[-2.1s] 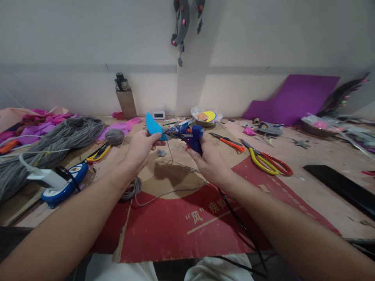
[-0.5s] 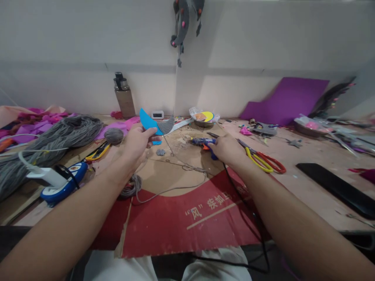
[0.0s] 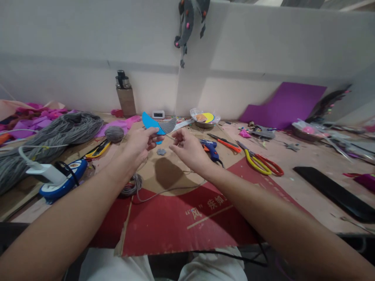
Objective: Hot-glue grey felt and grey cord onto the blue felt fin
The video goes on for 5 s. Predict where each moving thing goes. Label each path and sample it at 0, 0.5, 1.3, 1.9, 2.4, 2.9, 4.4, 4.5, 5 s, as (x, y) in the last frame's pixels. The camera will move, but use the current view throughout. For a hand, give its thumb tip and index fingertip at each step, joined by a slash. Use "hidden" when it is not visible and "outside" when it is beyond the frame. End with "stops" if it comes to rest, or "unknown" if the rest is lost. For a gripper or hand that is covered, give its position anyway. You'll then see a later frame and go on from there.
blue crescent fin partly wrapped in grey: (159, 129) (163, 135) (171, 138) (166, 136) (164, 134) (167, 138) (177, 142) (177, 142) (181, 147)
grey yarn cord: (172, 139) (178, 142) (197, 161) (196, 165) (177, 143) (179, 144) (199, 162) (200, 162) (205, 166)
left hand: (159, 130)/(157, 131) (164, 137)/(162, 136) (172, 141)/(171, 141) (165, 138)/(165, 137) (163, 136)/(160, 134) (168, 140)/(166, 139) (179, 147)/(178, 146) (180, 147)/(178, 146) (181, 150)/(181, 148)
right hand: (170, 146)/(173, 139) (176, 138)/(175, 141) (179, 137)/(179, 139) (178, 139)/(178, 140) (177, 142)/(178, 144) (178, 140)/(179, 143) (181, 136)/(182, 139) (182, 136)/(182, 139) (185, 140)/(189, 145)

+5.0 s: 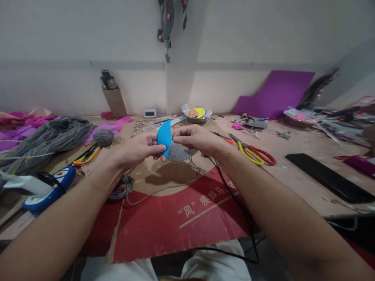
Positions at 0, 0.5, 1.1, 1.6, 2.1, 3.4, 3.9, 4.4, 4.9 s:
blue crescent fin partly wrapped in grey: (169, 146) (167, 140) (163, 132) (168, 130) (163, 133) (161, 140) (160, 141) (160, 141) (168, 137)
grey yarn cord: (193, 164) (186, 163) (178, 162) (181, 159) hidden (163, 189) stops
left hand: (169, 149)/(169, 147) (167, 142)/(167, 142) (163, 136)/(162, 133) (159, 130)/(164, 136) (161, 132)/(161, 131) (160, 131)/(157, 136) (161, 133)/(159, 138) (159, 131)/(160, 134) (168, 138)/(168, 132)
right hand: (172, 139)/(177, 144) (171, 134)/(172, 135) (173, 139)/(168, 130) (171, 129)/(173, 131) unknown

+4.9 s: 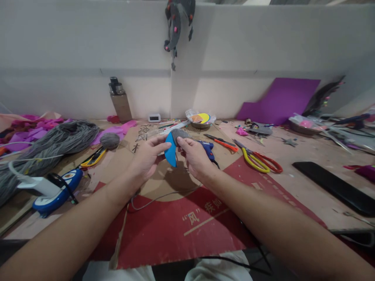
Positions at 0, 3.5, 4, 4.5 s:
blue crescent fin partly wrapped in grey: (173, 142) (156, 142) (157, 142) (160, 143)
blue hot glue gun: (207, 148) (180, 145) (180, 145) (183, 143)
left hand: (174, 143)/(174, 137) (155, 139)/(154, 139) (158, 139)/(159, 142) (161, 140)/(165, 144)
right hand: (176, 136)/(179, 146) (180, 158)/(177, 148) (179, 157)/(178, 148) (182, 154)/(181, 144)

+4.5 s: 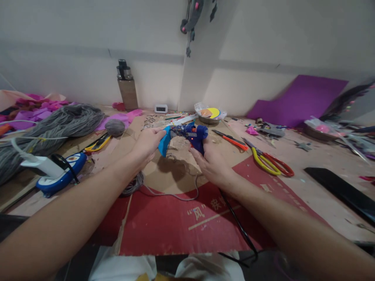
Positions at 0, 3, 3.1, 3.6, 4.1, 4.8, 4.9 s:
blue crescent fin partly wrapped in grey: (168, 133) (168, 126) (171, 127) (177, 132) (177, 136) (181, 137) (181, 138)
blue hot glue gun: (194, 134) (220, 144) stops
left hand: (169, 130)/(173, 135) (165, 123)/(169, 124) (170, 125)/(173, 127) (179, 130)/(181, 130) (177, 132)/(180, 134) (183, 135)/(186, 133) (186, 134)/(186, 135)
right hand: (191, 147)/(190, 136) (221, 131)/(228, 133) (218, 124)/(223, 120) (186, 126)/(187, 131) (182, 137)/(184, 132) (187, 129)/(188, 134) (188, 127)/(190, 133)

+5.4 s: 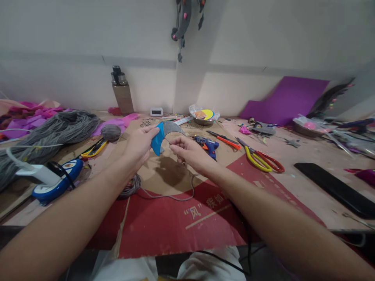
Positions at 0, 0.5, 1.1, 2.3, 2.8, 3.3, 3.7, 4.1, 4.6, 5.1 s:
blue crescent fin partly wrapped in grey: (162, 131) (168, 140) (173, 144) (177, 143) (177, 144) (179, 145) (181, 148) (181, 141) (171, 133) (174, 141)
grey yarn cord: (170, 144) (177, 145) (194, 161) (197, 157) (196, 161) (198, 163) (201, 167) (196, 162) (176, 146) (182, 160)
left hand: (162, 128)/(163, 131) (169, 137)/(171, 140) (176, 138)/(178, 140) (179, 144)/(182, 141) (181, 149)/(182, 145) (180, 151)/(182, 150) (182, 151)/(182, 153) (182, 143)/(181, 143) (175, 135)/(174, 135) (179, 145)/(177, 146)
right hand: (171, 143)/(172, 146) (173, 142)/(172, 144) (179, 135)/(180, 136) (183, 132)/(184, 134) (181, 136)/(183, 140) (181, 136)/(184, 140) (181, 137)/(186, 143) (182, 139)/(186, 141) (178, 144)/(178, 150) (177, 138)/(176, 139)

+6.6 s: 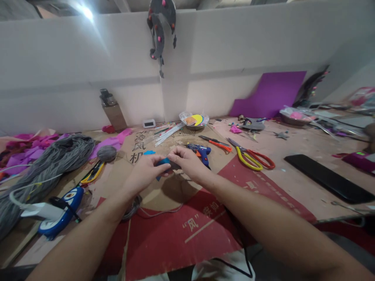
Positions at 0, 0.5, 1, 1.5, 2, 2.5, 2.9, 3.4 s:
blue crescent fin partly wrapped in grey: (168, 162) (170, 164) (166, 159) (166, 157) (164, 158) (171, 148) (161, 145) (164, 153)
grey yarn cord: (182, 177) (181, 180) (180, 179) (175, 172) (175, 172) (177, 166) (177, 179) (172, 154)
left hand: (172, 166)/(172, 169) (173, 169)/(169, 171) (170, 164)/(167, 165) (171, 164)/(169, 161) (156, 142)/(164, 156) (157, 144)/(163, 160) (167, 155)/(167, 156) (165, 160)/(167, 160)
right hand: (167, 156)/(172, 159) (168, 156)/(174, 160) (174, 143)/(171, 153) (168, 155)/(173, 156) (170, 152)/(175, 154) (174, 149)/(173, 150) (166, 161)/(166, 156) (172, 152)/(172, 155)

